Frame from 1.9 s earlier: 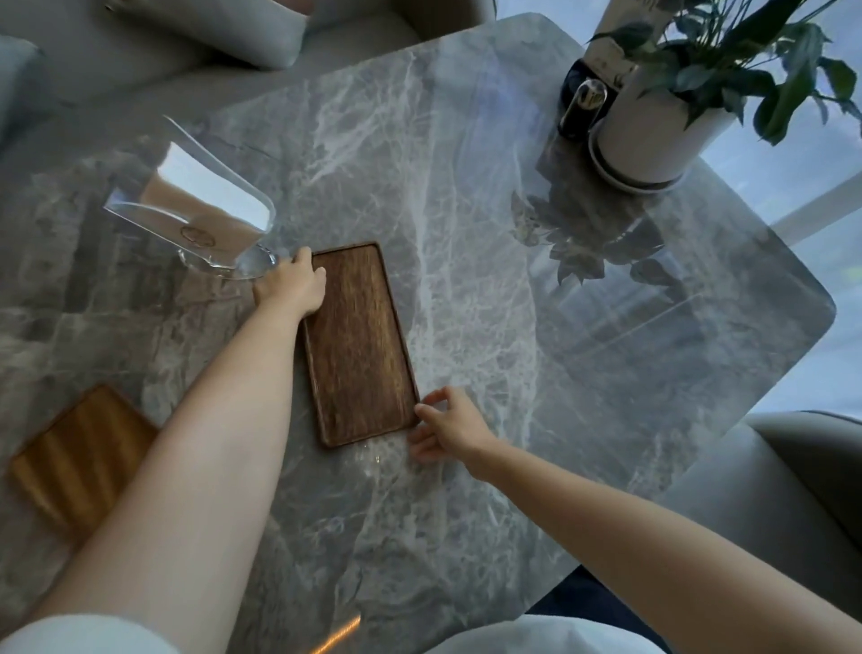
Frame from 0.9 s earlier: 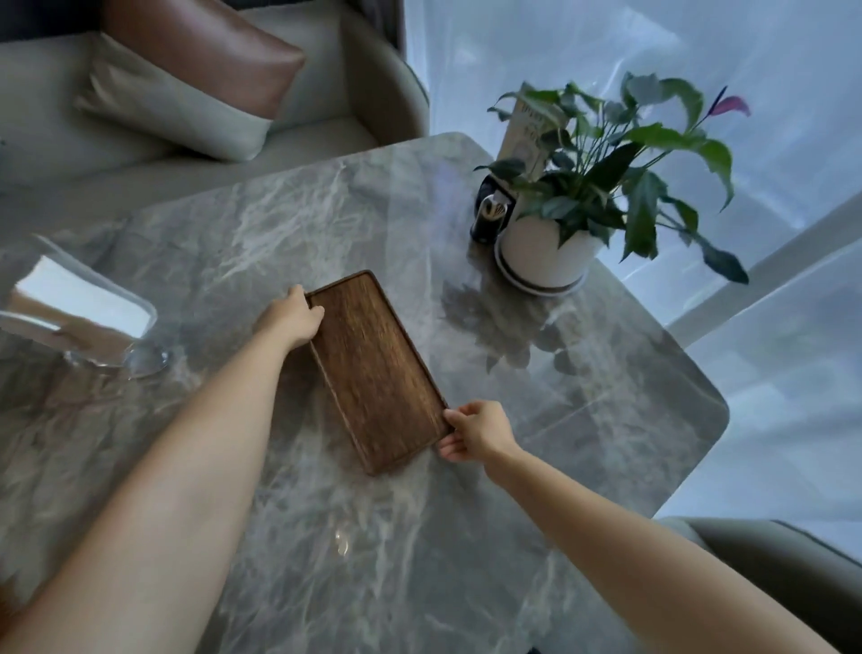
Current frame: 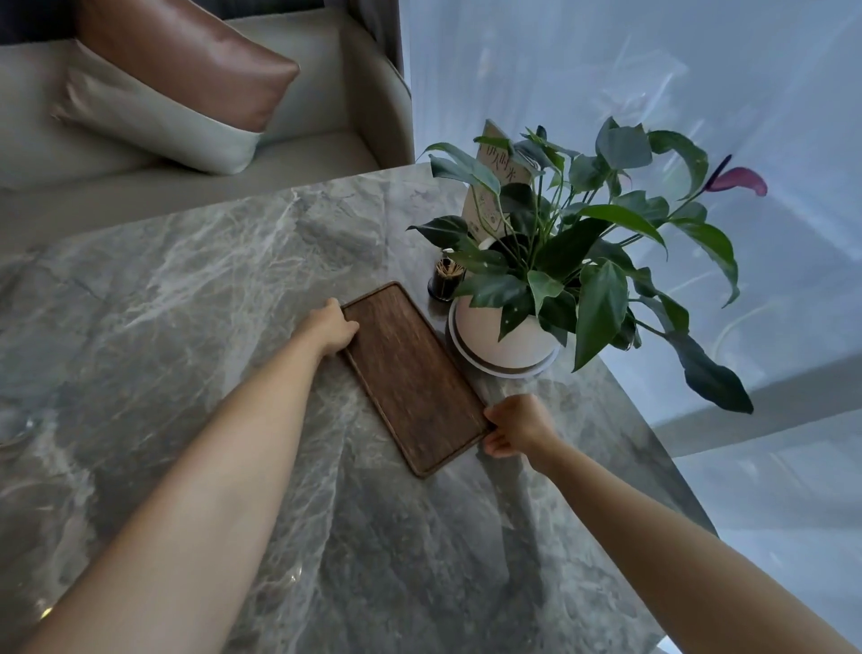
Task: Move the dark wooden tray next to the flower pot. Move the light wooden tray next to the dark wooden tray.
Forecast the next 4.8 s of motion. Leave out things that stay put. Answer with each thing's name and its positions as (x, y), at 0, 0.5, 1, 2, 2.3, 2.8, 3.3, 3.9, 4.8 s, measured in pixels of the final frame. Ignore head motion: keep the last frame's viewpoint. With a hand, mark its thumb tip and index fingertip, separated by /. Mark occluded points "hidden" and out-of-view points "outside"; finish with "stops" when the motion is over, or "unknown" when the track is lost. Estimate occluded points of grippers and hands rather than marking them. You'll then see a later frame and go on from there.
dark wooden tray: (411, 379) (428, 377) stops
light wooden tray: outside outside outside outside outside outside outside outside (310, 461)
left hand: (353, 321)/(332, 317) (377, 326)/(356, 311) (325, 345)/(309, 301) outside outside outside outside outside (231, 395)/(228, 375)
right hand: (489, 412)/(488, 426) (503, 416)/(502, 430) (470, 394)/(500, 365) outside outside outside outside outside (402, 513)/(393, 531)

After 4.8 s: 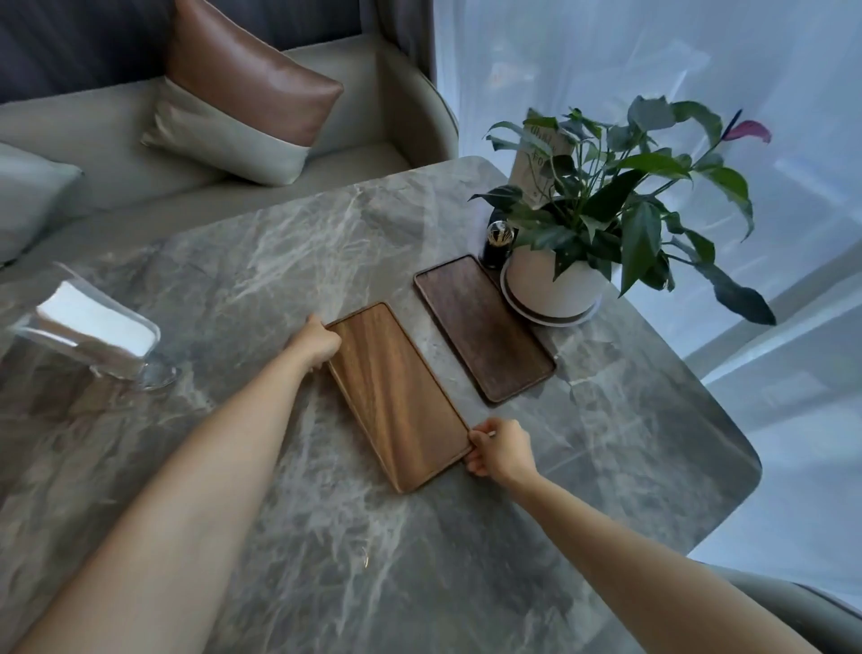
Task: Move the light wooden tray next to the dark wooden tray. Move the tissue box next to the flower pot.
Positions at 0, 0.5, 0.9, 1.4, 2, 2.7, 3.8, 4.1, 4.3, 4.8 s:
light wooden tray: (396, 395) (410, 371) (413, 363) (415, 358) (409, 353) stops
clear acrylic tissue holder: (92, 332) (92, 332) (92, 332) (92, 332) (92, 332) (92, 332) (114, 340) (146, 373) (177, 396) (312, 473)
left hand: (328, 344)/(321, 332) (348, 323)/(338, 310) (357, 322)/(346, 304) (358, 324)/(345, 293) (301, 339)/(292, 293) outside (57, 330)/(39, 318) (95, 360)/(74, 346) (125, 383)/(102, 366) (256, 459)/(235, 424)
right hand: (476, 433)/(472, 443) (485, 400)/(479, 408) (482, 393)/(482, 389) (486, 387)/(487, 393) (417, 357)/(443, 325) (73, 349)/(97, 235) (129, 360)/(128, 289) (163, 396)/(164, 320) (192, 424)/(198, 347) (332, 513)/(347, 423)

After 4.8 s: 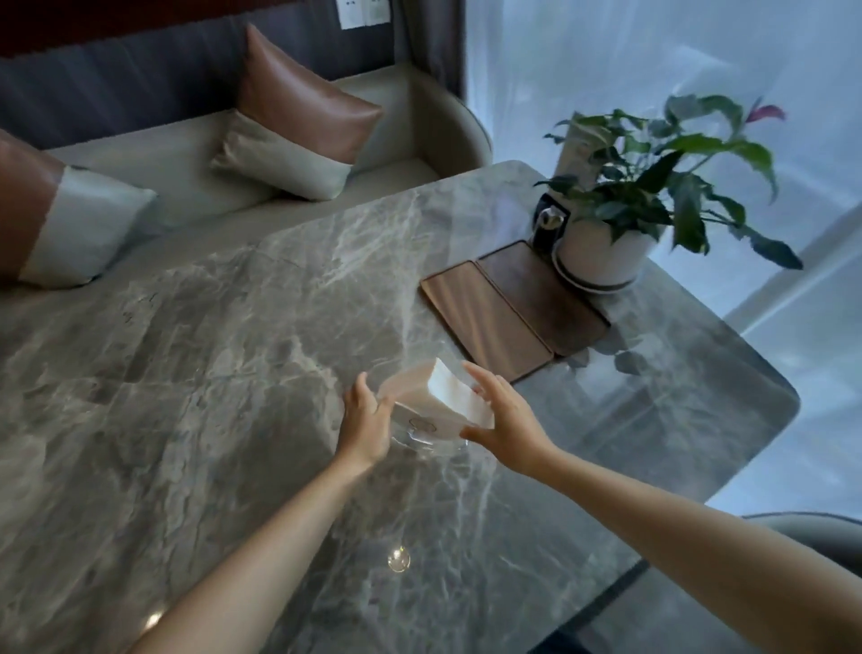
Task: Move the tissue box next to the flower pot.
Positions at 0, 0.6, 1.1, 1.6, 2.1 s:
clear acrylic tissue holder: (431, 403) (668, 349) (787, 337) (800, 341) (803, 341)
left hand: (387, 392)/(361, 370) (629, 325)/(600, 297) (761, 304)/(735, 289) (775, 310)/(747, 289) (779, 307)/(746, 283)
right hand: (456, 430)/(461, 358) (700, 377)/(725, 316) (822, 368)/(857, 313) (833, 372)/outside (827, 374)/outside

